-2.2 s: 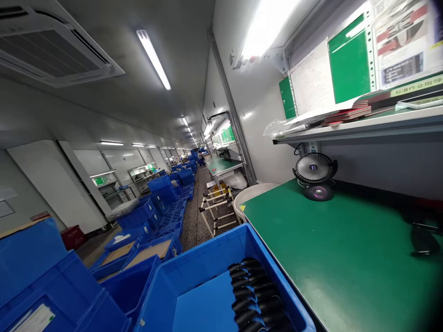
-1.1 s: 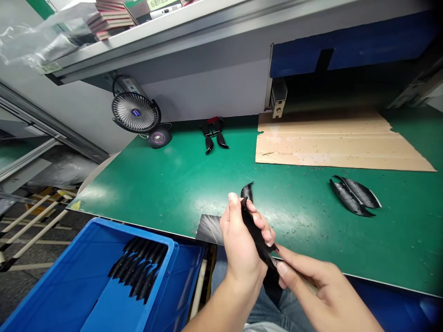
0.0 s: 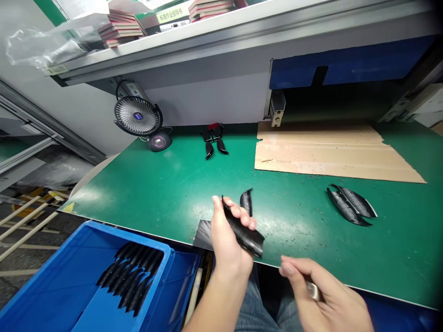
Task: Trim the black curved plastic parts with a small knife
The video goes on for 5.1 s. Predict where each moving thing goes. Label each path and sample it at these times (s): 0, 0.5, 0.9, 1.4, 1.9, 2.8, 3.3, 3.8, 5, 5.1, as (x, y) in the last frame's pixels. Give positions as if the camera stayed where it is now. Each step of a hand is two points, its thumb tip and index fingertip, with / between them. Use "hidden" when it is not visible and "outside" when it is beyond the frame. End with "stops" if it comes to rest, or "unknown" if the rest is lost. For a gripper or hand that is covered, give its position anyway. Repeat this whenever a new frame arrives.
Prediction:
small knife with cream handle: (311, 290) (313, 292) (324, 268) (333, 250) (346, 269) hidden hidden (356, 314) (327, 290) (330, 292)
black curved plastic part: (243, 231) (257, 241) (257, 247) (240, 207) (245, 201) stops
black curved plastic part: (346, 208) (346, 208) (346, 208) (346, 208) (307, 251) (276, 260) (275, 259) (270, 250) (277, 252) (275, 249)
left hand: (223, 197)/(233, 207) (238, 204)/(241, 208) (254, 213)/(245, 212) (238, 182)/(239, 183) (281, 212)/(287, 221) (238, 218)/(242, 252) (237, 223)/(244, 258) (236, 215)/(239, 245) (245, 207)/(245, 233) (250, 208)/(249, 230)
right hand: (287, 265)/(282, 267) (276, 265)/(271, 279) unknown

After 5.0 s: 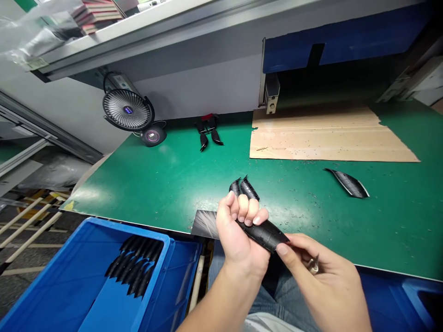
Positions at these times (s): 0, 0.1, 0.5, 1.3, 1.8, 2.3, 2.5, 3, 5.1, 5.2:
small knife with cream handle: (311, 266) (313, 267) (327, 271) (368, 188) (291, 242) hidden hidden hidden hidden hidden
black curved plastic part: (263, 233) (262, 231) (275, 224) (325, 205) stops
black curved plastic part: (350, 184) (350, 184) (350, 184) (341, 179) (252, 220) (255, 237) (256, 237) (257, 237) (305, 210) (305, 210)
black curved plastic part: (249, 190) (249, 190) (249, 190) (249, 190) (249, 190) (249, 190) (249, 190) (249, 190) (233, 259) (222, 246)
left hand: (233, 194)/(233, 218) (239, 194)/(238, 215) (263, 200)/(266, 213) (291, 202)/(275, 193) (221, 191)/(226, 214) (218, 205)/(227, 231) (220, 209)/(229, 237) (219, 206)/(228, 233) (212, 249)/(215, 240) (178, 232)/(183, 226)
right hand: (283, 248)/(280, 245) (282, 249)/(282, 242) (294, 243)/(298, 226) (362, 187)/(358, 190) (293, 249)/(282, 222) (276, 247)/(263, 230) (278, 250)/(264, 232) (282, 252)/(267, 242) (234, 273)/(238, 245) (225, 262)/(232, 236)

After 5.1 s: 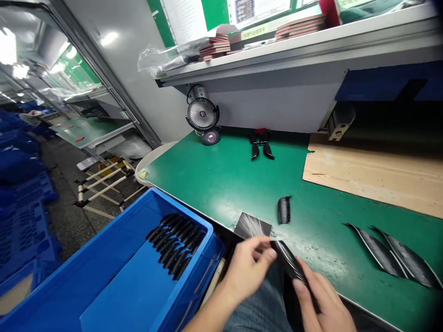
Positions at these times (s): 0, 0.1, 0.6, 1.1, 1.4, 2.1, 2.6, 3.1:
black curved plastic part: (292, 265) (276, 249) (254, 226) (264, 231) (263, 226) (267, 254) (260, 251) (319, 240)
left hand: (271, 246)/(271, 241) (238, 221)/(239, 217) (227, 201)/(228, 201) (228, 202)/(229, 202) (228, 202)/(229, 203) (229, 202)/(230, 203) (228, 202)/(230, 203) (256, 200)/(258, 195)
right hand: (286, 279)/(289, 255) (276, 265)/(282, 244) (267, 254)/(262, 233) (259, 250)/(272, 239) (260, 248)/(271, 238) (259, 247)/(270, 235) (256, 246)/(260, 230) (325, 252)/(330, 237)

